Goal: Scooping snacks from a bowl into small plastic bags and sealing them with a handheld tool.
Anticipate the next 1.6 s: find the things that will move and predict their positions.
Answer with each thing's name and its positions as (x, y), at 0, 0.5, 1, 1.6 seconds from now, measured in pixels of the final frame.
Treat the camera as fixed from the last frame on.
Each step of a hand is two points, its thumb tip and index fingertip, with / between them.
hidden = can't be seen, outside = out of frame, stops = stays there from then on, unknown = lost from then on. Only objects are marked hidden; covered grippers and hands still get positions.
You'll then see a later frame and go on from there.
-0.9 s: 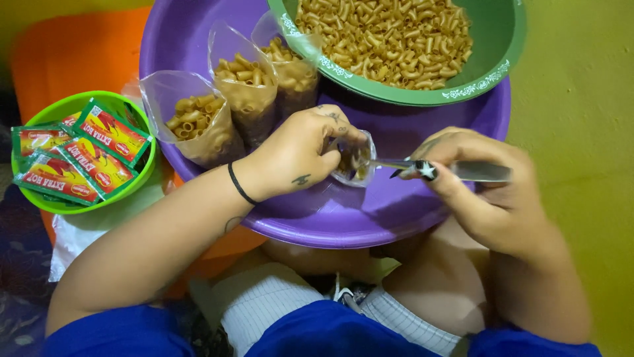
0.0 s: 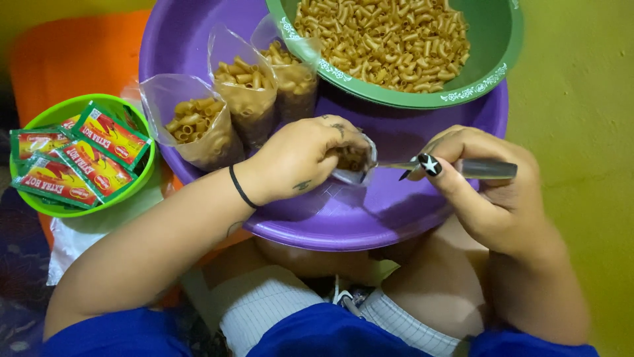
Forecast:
metal spoon: (432, 168) (411, 167) (441, 156) (424, 151)
left hand: (328, 158)/(364, 147) (327, 159)/(360, 155) (330, 152)/(360, 144) (331, 151)/(359, 134)
right hand: (431, 171)/(428, 174) (419, 172)/(414, 176) (441, 158)/(434, 162) (421, 149)/(419, 153)

